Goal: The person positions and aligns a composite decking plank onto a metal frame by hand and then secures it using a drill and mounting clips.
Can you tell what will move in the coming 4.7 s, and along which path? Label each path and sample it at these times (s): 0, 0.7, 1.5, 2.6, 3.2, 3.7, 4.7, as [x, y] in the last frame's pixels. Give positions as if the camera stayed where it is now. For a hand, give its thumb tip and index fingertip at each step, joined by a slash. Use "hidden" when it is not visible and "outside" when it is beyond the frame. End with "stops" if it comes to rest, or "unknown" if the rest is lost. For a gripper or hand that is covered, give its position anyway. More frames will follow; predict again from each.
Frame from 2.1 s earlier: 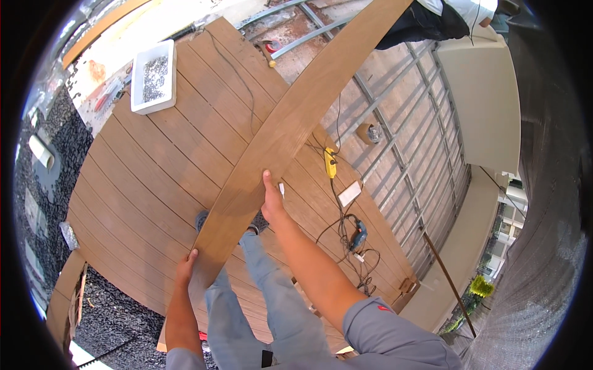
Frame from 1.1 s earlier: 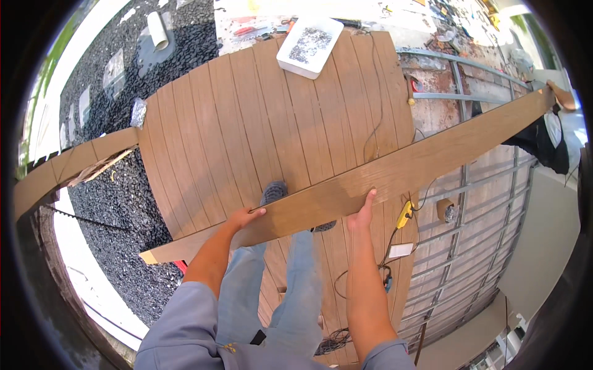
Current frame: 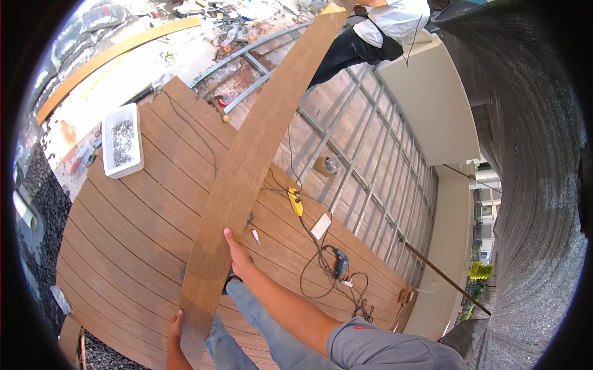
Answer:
long brown composite decking plank: [248, 162] [250, 147] [259, 158] [302, 213] [344, 243] [362, 274] [380, 293]
left hand: [180, 311]/[179, 315] [180, 282]/[181, 296] [181, 338]/[182, 347] [238, 344]/[229, 351] [295, 356]/[284, 369] [324, 367]/outside [326, 350]/[306, 361]
right hand: [227, 231]/[224, 231] [212, 262]/[208, 264] [257, 199]/[245, 207] [290, 304]/[271, 311] [341, 282]/[322, 292] [359, 301]/[342, 306] [380, 314]/[361, 317]

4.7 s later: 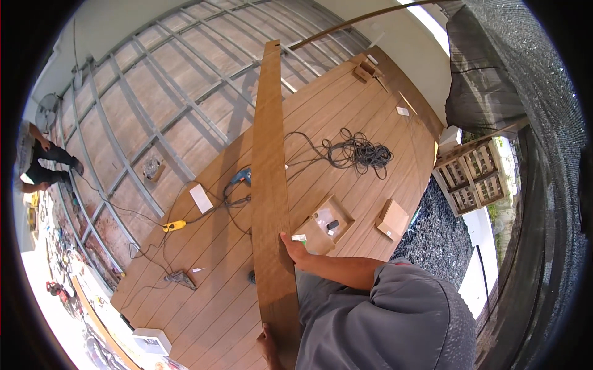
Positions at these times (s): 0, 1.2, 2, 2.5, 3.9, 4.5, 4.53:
long brown composite decking plank: [270, 199] [317, 192] [350, 131] [352, 107] [333, 57] [307, 69] [306, 70]
left hand: [265, 324]/[271, 335] [313, 301]/[312, 316] [343, 219]/[341, 238] [342, 163]/[337, 182] [303, 65]/[296, 70] [277, 75]/[270, 80] [276, 76]/[269, 81]
right hand: [283, 230]/[286, 237] [330, 207]/[326, 217] [363, 143]/[355, 156] [364, 111]/[353, 119] [341, 57]/[331, 63] [316, 65]/[311, 69] [315, 66]/[310, 70]

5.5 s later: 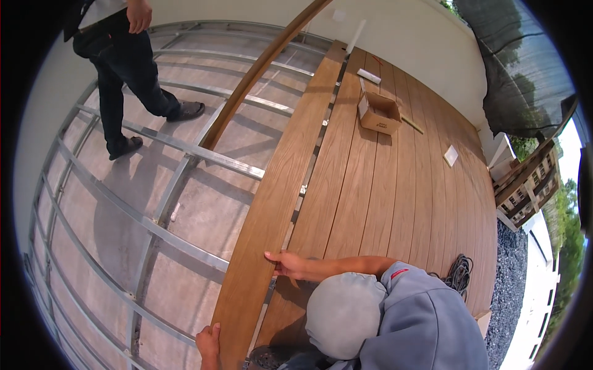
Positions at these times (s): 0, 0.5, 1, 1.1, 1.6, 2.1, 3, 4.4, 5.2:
long brown composite decking plank: [248, 273] [250, 274] [253, 275] [254, 275] [228, 339] [231, 338] [231, 335] outside outside
left hand: [218, 324]/[212, 335] [223, 317]/[220, 327] [227, 314]/[222, 324] [227, 312]/[223, 322] [229, 300]/[227, 309] [225, 307]/[225, 317] outside outside outside
right hand: [266, 253]/[262, 256] [267, 248]/[264, 256] [269, 247]/[269, 256] [271, 245]/[272, 252] [283, 229]/[284, 237] [293, 206]/[295, 211] [217, 264]/[220, 262] outside outside

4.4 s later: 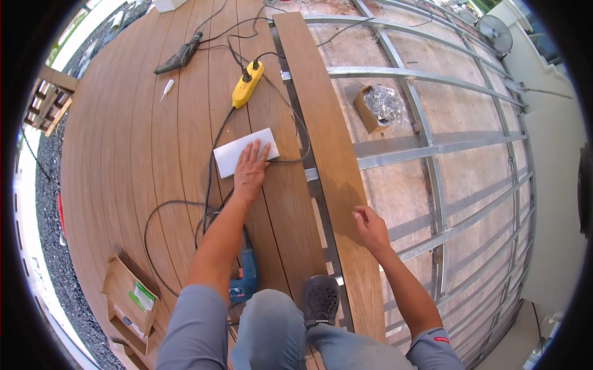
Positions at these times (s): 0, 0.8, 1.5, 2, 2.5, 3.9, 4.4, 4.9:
long brown composite decking plank: [364, 291] [345, 220] [343, 220] [344, 201] [353, 200] [329, 209] [371, 234] [362, 293]
yellow power strip: [247, 84] [247, 84] [247, 84] [231, 86] [203, 76] [198, 59] hidden hidden
thin black power cord: [329, 39] [329, 39] [329, 39] [242, 30] [210, 18] [225, 14] hidden hidden
flat white box: [245, 153] [213, 133] [213, 133] [213, 133] [213, 133] [213, 133] [213, 133] hidden
left hand: [267, 163]/[269, 144] [247, 150]/[250, 137] [259, 113]/[260, 97] [250, 52]/[240, 47] [214, 29]/[210, 34] [269, 56]/[267, 45] [263, 55]/[261, 46] [259, 55]/[264, 46]
right hand: [358, 214]/[359, 210] [350, 156]/[349, 161] [348, 160]/[349, 167] [340, 128]/[339, 146] [352, 128]/[351, 149] [326, 143]/[329, 156] [318, 125]/[323, 143] [364, 259]/[364, 261]

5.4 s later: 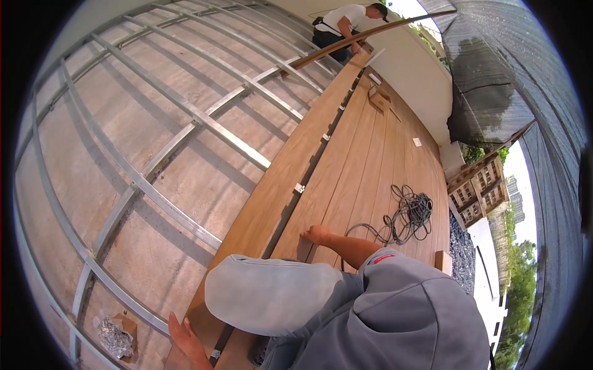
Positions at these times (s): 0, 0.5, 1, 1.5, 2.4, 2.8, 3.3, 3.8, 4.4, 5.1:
long brown composite decking plank: [256, 222] [273, 190] [270, 189] [272, 191] [271, 199] [270, 200] [265, 206] [261, 210] [261, 214] [258, 216]
left hand: [185, 321]/[172, 315] [210, 261]/[207, 271] [206, 264]/[206, 273] [216, 262]/[210, 270] [201, 290]/[200, 295] [195, 301]/[194, 309] [193, 300]/[193, 303] [196, 296]/[196, 298] [201, 286]/[198, 297] [200, 286]/[199, 298]
right hand: [301, 234]/[311, 237] [296, 239]/[302, 242] [294, 240]/[300, 244] [293, 240]/[301, 244] [291, 199]/[276, 201] [293, 195]/[278, 198] [285, 198]/[271, 206] [273, 209]/[279, 226] [267, 199]/[266, 193] [255, 197]/[258, 192]

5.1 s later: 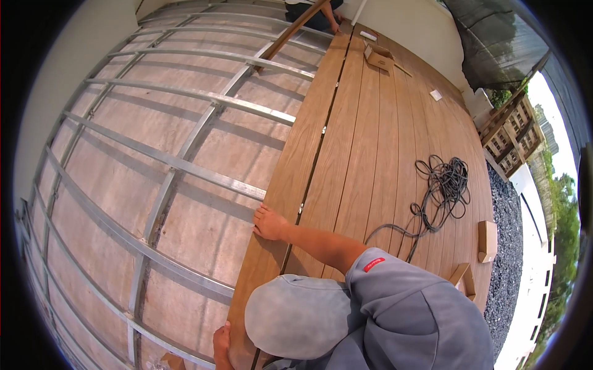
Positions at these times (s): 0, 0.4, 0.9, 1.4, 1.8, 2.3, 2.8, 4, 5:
long brown composite decking plank: [265, 245] [266, 245] [265, 247] [266, 241] [264, 255] [251, 295] [253, 296] [260, 274] [249, 315]
left hand: [226, 324]/[230, 331] [227, 324]/[228, 331] [227, 324]/[228, 330] [227, 323]/[228, 327] [229, 326]/[229, 327] [223, 328]/[229, 332] [231, 321]/[233, 335] outside [221, 367]/outside
right hand: [254, 230]/[257, 222] [269, 239]/[263, 225] [297, 242]/[293, 227] stops

